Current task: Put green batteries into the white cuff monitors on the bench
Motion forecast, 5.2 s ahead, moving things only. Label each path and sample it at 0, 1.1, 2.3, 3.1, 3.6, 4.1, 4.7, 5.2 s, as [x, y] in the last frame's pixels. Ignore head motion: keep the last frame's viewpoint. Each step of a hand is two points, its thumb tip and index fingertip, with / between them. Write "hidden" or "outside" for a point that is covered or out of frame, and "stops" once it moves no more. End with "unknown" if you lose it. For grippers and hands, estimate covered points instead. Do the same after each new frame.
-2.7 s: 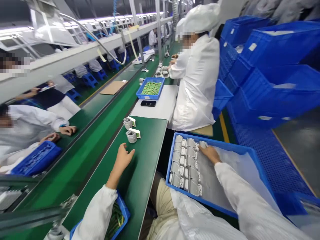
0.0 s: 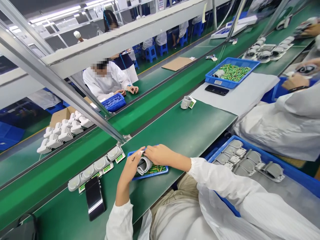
white wrist cuff monitor: [143, 164] [179, 167] [268, 178] stops
white wrist cuff monitor: [187, 103] [187, 103] [187, 103] [163, 165] [148, 174] [147, 170] [145, 165] [145, 164]
left hand: [142, 151]/[146, 148] [175, 151]/[173, 151] [202, 180]/[198, 184] unknown
right hand: [145, 155]/[147, 154] [178, 180]/[178, 159] [243, 134]/[242, 139] [163, 159]/[167, 158] [148, 162]/[152, 163] [149, 158]/[151, 157] [146, 157]/[151, 156] [149, 154]/[154, 156]

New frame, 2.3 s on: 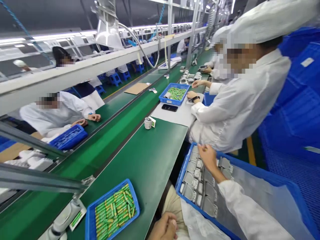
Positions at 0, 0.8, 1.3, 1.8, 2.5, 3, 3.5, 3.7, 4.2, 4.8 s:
white wrist cuff monitor: [149, 123] [129, 222] outside [111, 237] [109, 228] [109, 227] [108, 235] [110, 238] [97, 228] [173, 207]
right hand: [198, 146]/[200, 150] [125, 215]/[131, 210] [110, 225]/[116, 222] [112, 217]/[117, 211] [109, 215]/[117, 209] [112, 209]/[121, 206] [114, 213]/[109, 203] [116, 215]/[110, 207] [123, 192]/[120, 188] [173, 230]/[167, 197]

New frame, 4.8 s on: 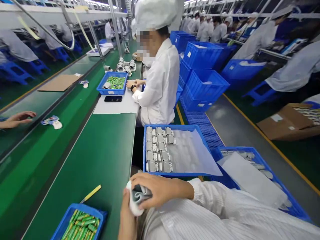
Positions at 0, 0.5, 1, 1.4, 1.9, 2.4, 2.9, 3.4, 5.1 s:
white wrist cuff monitor: [138, 197] [173, 152] [175, 155] [177, 157] stops
bunch of green batteries: hidden hidden hidden hidden hidden hidden [94, 235] [118, 208] [119, 233]
left hand: [129, 189]/[134, 183] [128, 202]/[131, 196] outside outside outside outside outside/[75, 233] outside/[78, 234] [119, 233]/[114, 226]
right hand: [140, 220]/[128, 194] [171, 147]/[182, 143] unknown

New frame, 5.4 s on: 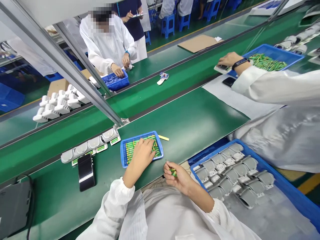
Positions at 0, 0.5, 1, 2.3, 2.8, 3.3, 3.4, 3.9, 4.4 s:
left hand: [153, 150]/[155, 142] [151, 151]/[153, 143] [151, 147]/[153, 141] [168, 173]/[167, 162] [150, 146]/[156, 147] [150, 145]/[153, 146] [149, 145]/[153, 145] [151, 150]/[152, 150] [150, 148]/[150, 147]

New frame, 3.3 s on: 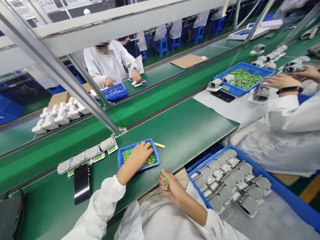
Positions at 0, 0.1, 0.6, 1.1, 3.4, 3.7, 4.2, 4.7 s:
left hand: [147, 153]/[150, 153] [146, 152]/[150, 153] [148, 157]/[149, 157] [147, 155]/[147, 154] [155, 165]/[156, 164] [146, 151]/[148, 151] [149, 150]/[149, 150] [162, 178]/[163, 172]

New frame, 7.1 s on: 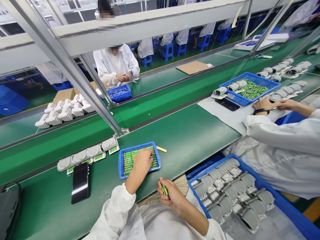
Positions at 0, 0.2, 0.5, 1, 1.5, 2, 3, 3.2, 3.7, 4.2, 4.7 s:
left hand: [149, 157]/[152, 157] [151, 160]/[149, 162] [150, 158]/[149, 160] [148, 156]/[147, 157] [151, 161]/[149, 165] [152, 160]/[152, 162] [157, 184]/[163, 178] [148, 163]/[152, 159] [154, 163]/[156, 165] [166, 193]/[169, 191] [155, 178]/[159, 176]
right hand: [158, 176]/[160, 186] [158, 176]/[159, 186] [158, 176]/[159, 186] [158, 177]/[160, 187] [158, 177]/[160, 186] [158, 178]/[160, 187] [166, 172]/[161, 187] stops

